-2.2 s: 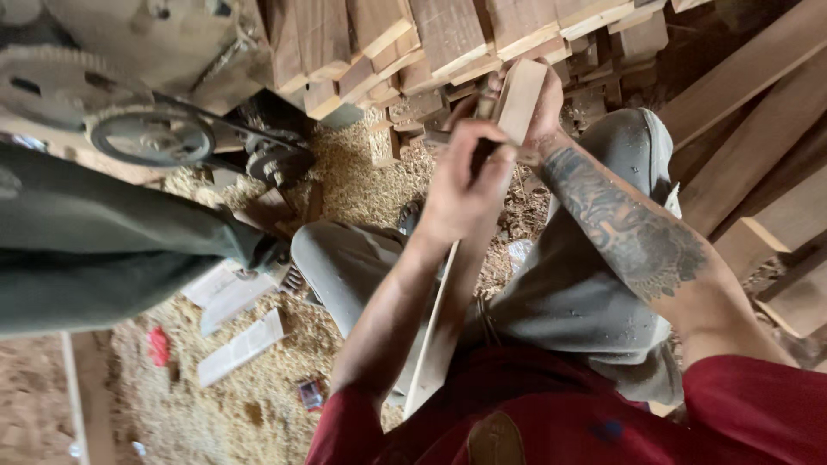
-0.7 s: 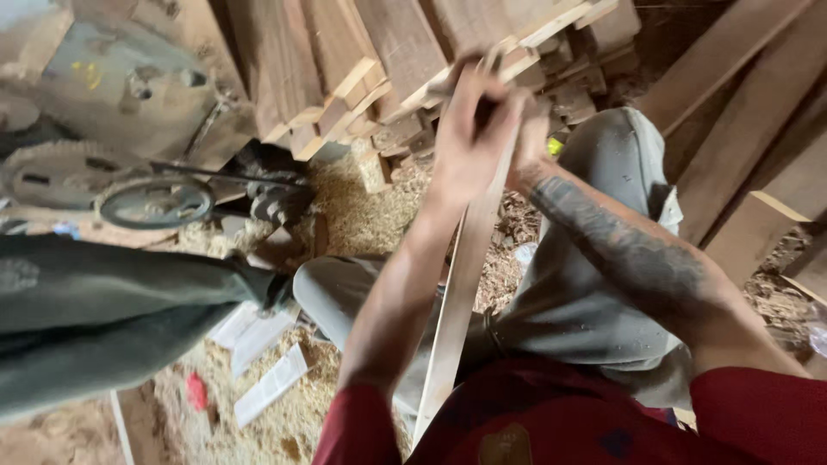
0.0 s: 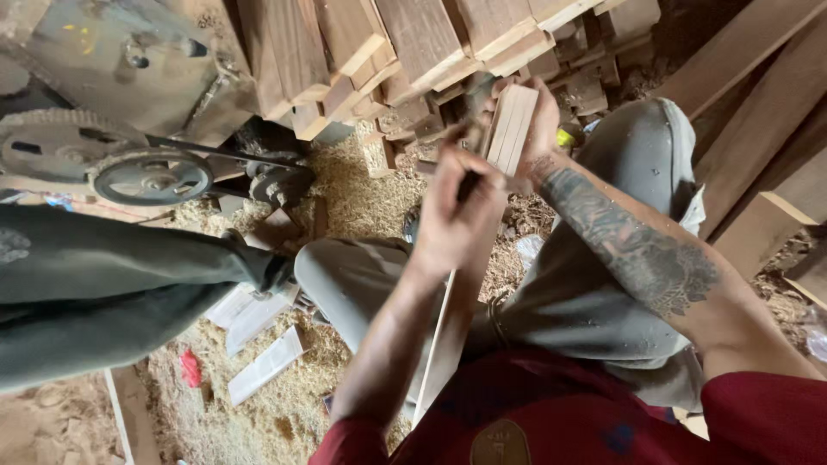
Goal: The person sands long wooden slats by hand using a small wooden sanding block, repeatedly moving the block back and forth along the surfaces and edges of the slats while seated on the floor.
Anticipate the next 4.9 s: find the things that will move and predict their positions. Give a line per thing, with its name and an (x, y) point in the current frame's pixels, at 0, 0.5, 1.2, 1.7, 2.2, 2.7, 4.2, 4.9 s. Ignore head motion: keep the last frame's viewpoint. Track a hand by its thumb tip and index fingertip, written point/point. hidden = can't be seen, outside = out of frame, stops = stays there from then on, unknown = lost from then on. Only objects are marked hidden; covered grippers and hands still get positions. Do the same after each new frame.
small wooden block tool with crosspieces: (468, 165) (488, 104) (482, 87) (409, 163) (398, 325) (272, 439) (281, 446) (286, 435)
pale wooden slat: (468, 265) (471, 262) (466, 266) (468, 265) (464, 285) outside (276, 448) (265, 460)
left hand: (492, 179)/(484, 177) (511, 126)/(497, 124) (512, 110)/(501, 110) (393, 151)/(410, 159) (429, 366)/(415, 292) (275, 433)/(267, 415) (285, 450)/(265, 445) (278, 434)/(270, 431)
right hand: (537, 76)/(501, 88) (515, 86)/(490, 104) (521, 80)/(491, 93) (523, 87)/(481, 99) (458, 76)/(442, 72) (371, 147)/(370, 170) (373, 370)/(372, 375) (327, 389)/(330, 395)

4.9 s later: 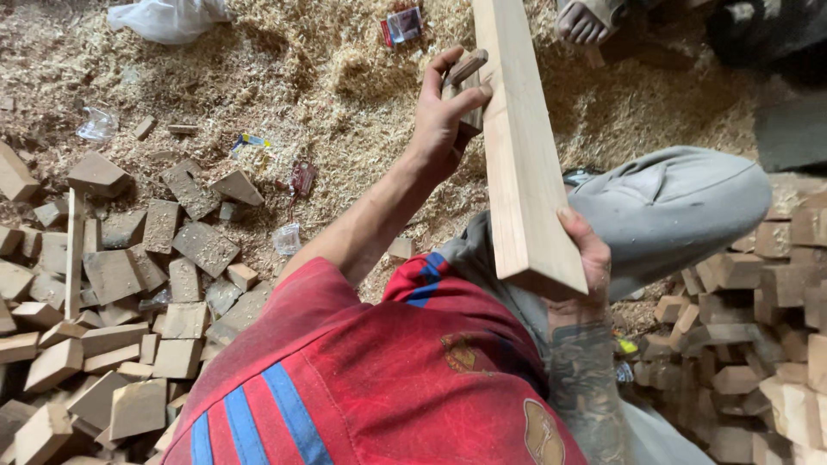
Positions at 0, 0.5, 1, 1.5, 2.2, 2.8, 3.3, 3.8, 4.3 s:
small wooden block tool with crosspieces: (465, 93) (465, 137) outside outside outside (757, 312) (789, 307) (777, 305) (764, 292)
pale wooden slat: (521, 136) (515, 155) outside outside stops
left hand: (486, 95)/(460, 49) (490, 139)/(464, 111) outside (519, 207)/(514, 199) outside (732, 322)/(776, 327) (770, 325)/(815, 322) (762, 318)/(805, 318) (743, 302)/(783, 304)
right hand: (572, 214)/(544, 199) (537, 226)/(520, 200) (618, 237)/(582, 193) (747, 341)/(704, 290) outside outside/(821, 354) (756, 413)/(738, 396) (806, 416)/outside (798, 410)/(770, 380)

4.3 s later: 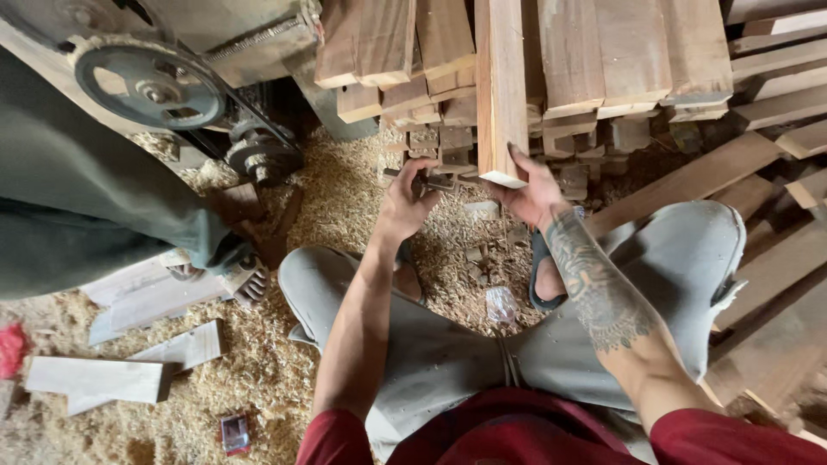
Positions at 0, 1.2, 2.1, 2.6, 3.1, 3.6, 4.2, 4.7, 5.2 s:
small wooden block tool with crosspieces: (421, 182) (424, 174) (493, 174) (495, 182) (497, 191) (506, 183) (499, 188) (505, 193) (490, 140)
brownish wooden slat: (501, 75) (527, 104) (518, 116) (517, 123) (520, 119) (529, 128) (527, 122) (523, 121) (512, 121)
left hand: (431, 195)/(432, 167) (437, 182)/(437, 155) (501, 182)/(498, 151) (513, 183)/(500, 163) (514, 179)/(507, 168) (522, 188)/(514, 165) (516, 186)/(506, 174) (520, 195)/(509, 175) (508, 139)/(496, 121)
right hand: (533, 149)/(523, 147) (536, 163)/(494, 163) (535, 155)/(507, 163) (536, 163)/(503, 154) (537, 184)/(504, 154) (543, 141)/(514, 160) (529, 148)/(505, 153) (534, 147)/(501, 156) (537, 179)/(500, 151)

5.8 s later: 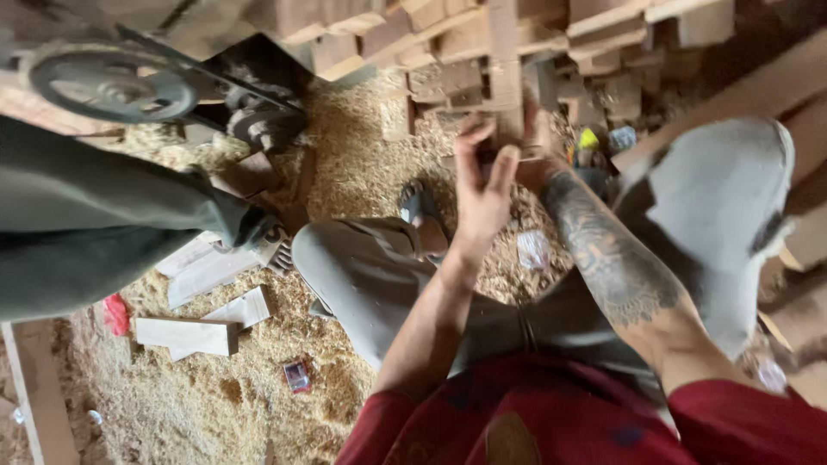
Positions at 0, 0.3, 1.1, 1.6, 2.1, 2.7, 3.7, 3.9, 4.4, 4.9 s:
small wooden block tool with crosspieces: (488, 152) (476, 144) (463, 80) (413, 210) (376, 210) (434, 86) (492, 6) outside outside outside
brownish wooden slat: (504, 58) (493, 50) (481, 44) (468, 65) (470, 70) (545, 86) (511, 129) (508, 131) (515, 108) (510, 110)
left hand: (510, 153)/(493, 130) (495, 145)/(479, 123) (485, 75)/(465, 53) (404, 202)/(397, 187) (363, 211)/(355, 190) (459, 84)/(445, 35) (521, 6)/outside outside outside outside
right hand: (541, 115)/(494, 86) (518, 80)/(486, 89) (522, 109)/(480, 91) (460, 170)/(468, 135) (466, 105)/(452, 122) outside outside/(496, 0) (536, 5)/outside outside outside

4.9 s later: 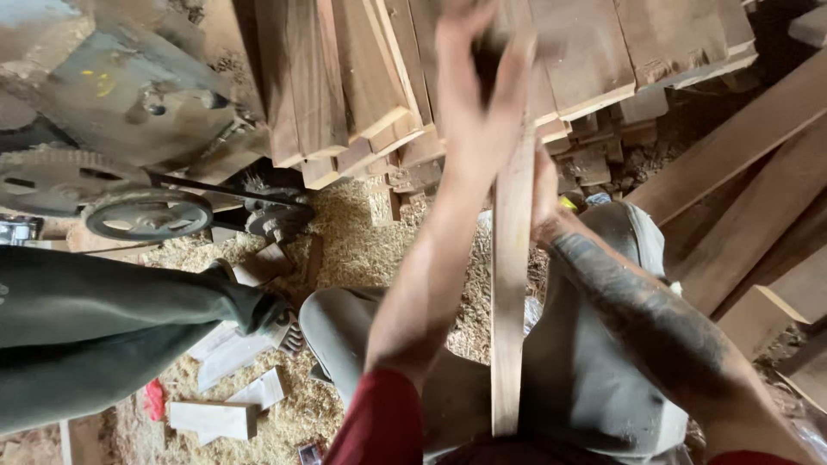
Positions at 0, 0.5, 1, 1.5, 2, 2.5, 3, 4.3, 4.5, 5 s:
small wooden block tool with crosspieces: (488, 52) (496, 104) (492, 6) (499, 133) (496, 57) (502, 113) (450, 21) (572, 67) (519, 202) (525, 269)
brownish wooden slat: (512, 226) (518, 235) (515, 215) (522, 216) (516, 222) (524, 228) (529, 219) (553, 211) (565, 197) (556, 222)
left hand: (510, 64)/(495, 29) (529, 88)/(511, 45) (520, 28)/outside (540, 101)/(505, 50) (527, 48)/(511, 19) (526, 84)/(505, 41) (484, 65)/outside (611, 50)/(603, 51) (533, 209)/(534, 187) (543, 274)/(536, 264)
right hand: (534, 131)/(499, 139) (537, 129)/(503, 129) (540, 113)/(497, 117) (551, 102)/(496, 107) (544, 118)/(504, 114) (548, 110)/(496, 119) (569, 107)/(524, 133) (627, 83)/(580, 64) (634, 76)/(574, 98) (577, 103)/(554, 120)

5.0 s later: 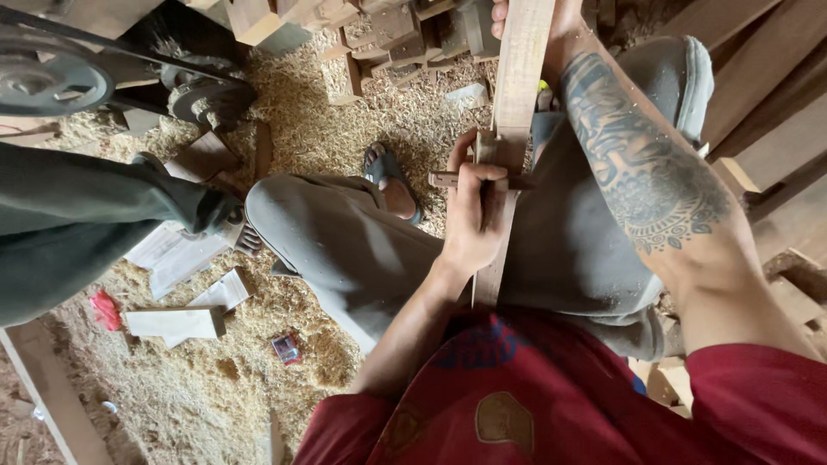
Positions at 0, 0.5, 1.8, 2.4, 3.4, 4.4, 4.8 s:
small wooden block tool with crosspieces: (486, 178) (484, 157) (486, 134) (483, 151) (332, 158) (425, 195) (386, 196)
brownish wooden slat: (513, 123) (510, 110) (505, 87) (506, 92) outside (451, 71) (492, 117)
left hand: (505, 183)/(499, 171) (502, 166)/(499, 155) (499, 140)/(507, 124) (509, 143)/(493, 116) (320, 147)/(325, 144) (425, 180)/(421, 180) (392, 195)/(391, 190)
right hand: outside outside outside outside outside (476, 117)/(437, 116) (503, 130)/(465, 140)

